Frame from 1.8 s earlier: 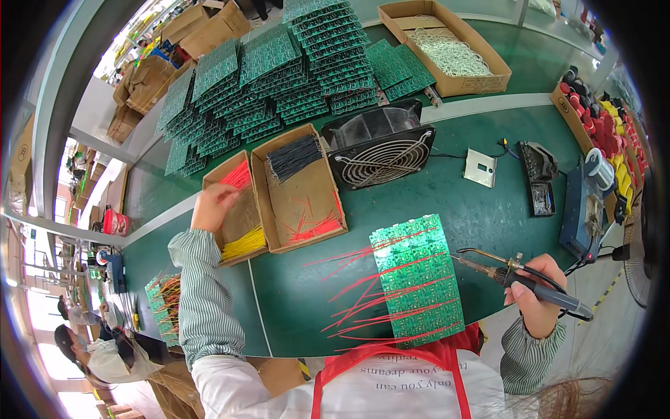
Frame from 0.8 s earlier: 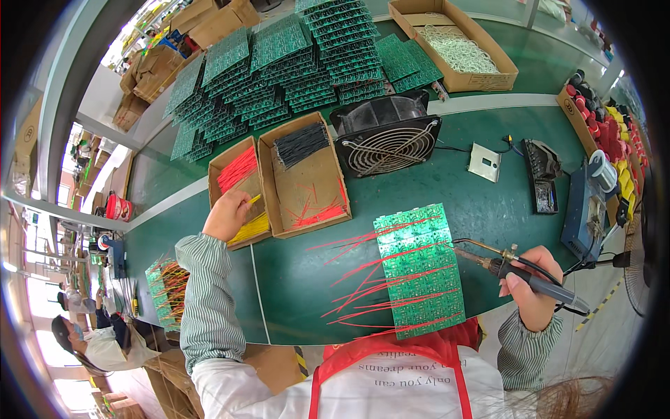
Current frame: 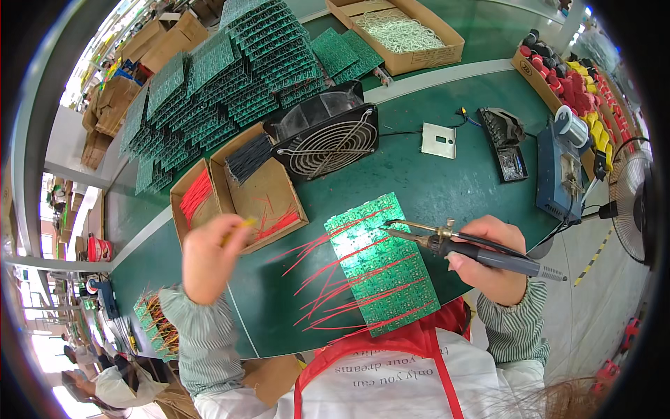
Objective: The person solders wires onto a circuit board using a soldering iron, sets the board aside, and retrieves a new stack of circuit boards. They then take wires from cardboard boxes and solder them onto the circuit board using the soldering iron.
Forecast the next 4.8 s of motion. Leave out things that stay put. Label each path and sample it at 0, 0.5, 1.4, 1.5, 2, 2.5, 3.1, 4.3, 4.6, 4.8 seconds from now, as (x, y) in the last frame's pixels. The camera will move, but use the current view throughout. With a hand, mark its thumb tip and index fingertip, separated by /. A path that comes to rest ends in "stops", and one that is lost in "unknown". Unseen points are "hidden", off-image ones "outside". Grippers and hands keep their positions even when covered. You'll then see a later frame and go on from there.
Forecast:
soldering iron with solder feeder: (476, 252) (450, 247) (437, 240) (442, 240) (458, 232) (453, 231) (471, 224) (486, 223) stops
bunch of yellow wires: (241, 228) (316, 234) (316, 233) (316, 233) (317, 224) (336, 226) (352, 219) (373, 211) stops
left hand: (244, 232)/(240, 226) (329, 242)/(320, 233) (330, 242)/(321, 237) (330, 242)/(321, 238) (317, 229)/(311, 222) (347, 234)/(338, 227) (352, 223)/(347, 215) (378, 217)/(371, 208) stops
right hand: (453, 259)/(459, 242) (419, 254)/(425, 238) (405, 246)/(414, 233) (409, 245)/(417, 231) (431, 239)/(436, 225) (427, 236)/(432, 225) (448, 232)/(454, 218) (464, 227)/(470, 216) stops

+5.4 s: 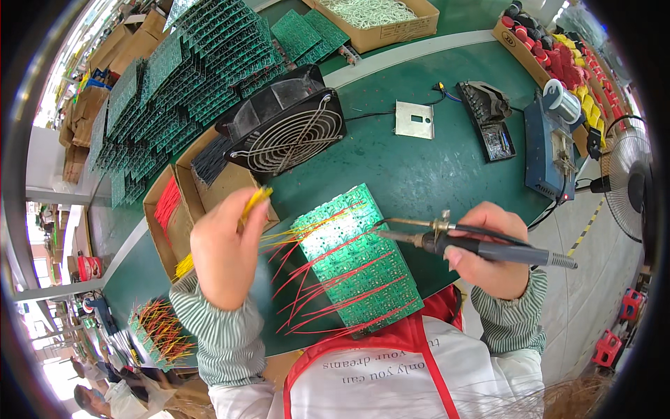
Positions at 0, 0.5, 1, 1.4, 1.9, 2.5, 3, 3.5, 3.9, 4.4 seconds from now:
soldering iron with solder feeder: (476, 247) (433, 271) (429, 267) (452, 265) (451, 260) (468, 253) (468, 251) (479, 249) stops
bunch of yellow wires: (254, 202) (300, 259) (271, 251) (247, 244) (326, 251) (319, 240) (343, 242) (319, 228) (361, 234) (364, 232)
left hand: (273, 213)/(267, 205) (312, 266)/(305, 261) unknown
right hand: (450, 252)/(458, 237) (402, 278)/(413, 263) (400, 273)/(411, 259) (420, 272)/(431, 258) (421, 264)/(429, 248) (440, 260)/(448, 244) (441, 255)/(449, 241) (456, 255)/(463, 240) (463, 251)/(469, 237) (457, 251)/(465, 236)

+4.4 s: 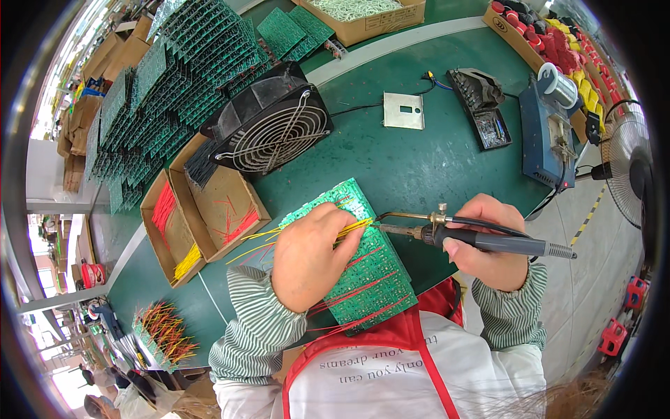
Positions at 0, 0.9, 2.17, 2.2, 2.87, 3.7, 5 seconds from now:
soldering iron with solder feeder: (475, 239) (462, 253) (441, 293) (439, 293) (433, 290) (455, 285) (472, 274)
bunch of yellow wires: (353, 227) (328, 235) (307, 286) (306, 287) (311, 282) (324, 275) (342, 265)
left hand: (359, 232)/(349, 229) (332, 245)/(324, 237) (316, 291)/(308, 287) (316, 290)/(309, 286) (322, 286)/(313, 283) (332, 279)/(326, 275) (348, 268)/(343, 264)
right hand: (448, 244)/(457, 229) (429, 257)/(441, 242) (410, 302)/(423, 286) (408, 301)/(420, 285) (402, 297)/(415, 282) (423, 291)/(435, 276) (443, 280)/(455, 265)

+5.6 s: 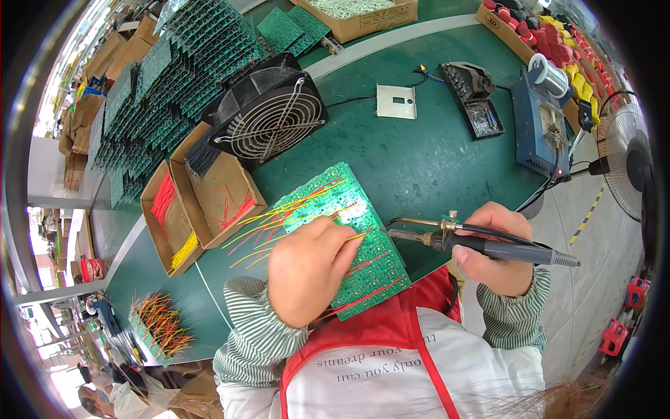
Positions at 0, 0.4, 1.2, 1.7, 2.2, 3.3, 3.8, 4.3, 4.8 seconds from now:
soldering iron with solder feeder: (482, 246) (480, 243) (442, 291) (439, 290) (472, 251) (467, 242) (475, 276) (460, 282) (466, 280)
bunch of yellow wires: (353, 238) (357, 234) (317, 289) (319, 289) hidden hidden hidden hidden hidden
bunch of yellow wires: hidden hidden hidden hidden hidden (179, 217) (320, 278) (331, 280) (331, 281)
left hand: (351, 241)/(346, 235) (365, 239)/(357, 233) (325, 293)/(321, 290) (326, 293)/(320, 290) (188, 241)/(184, 237) (179, 224)/(178, 220) (306, 284)/(303, 275) (337, 284)/(330, 280) (332, 285)/(326, 280)
right hand: (457, 251)/(468, 235) (455, 247)/(463, 233) (415, 300)/(425, 287) (413, 299)/(423, 283) (446, 260)/(454, 241) (444, 248)/(453, 231) (446, 282)/(459, 264) (432, 289)/(443, 276) (437, 288)/(449, 272)

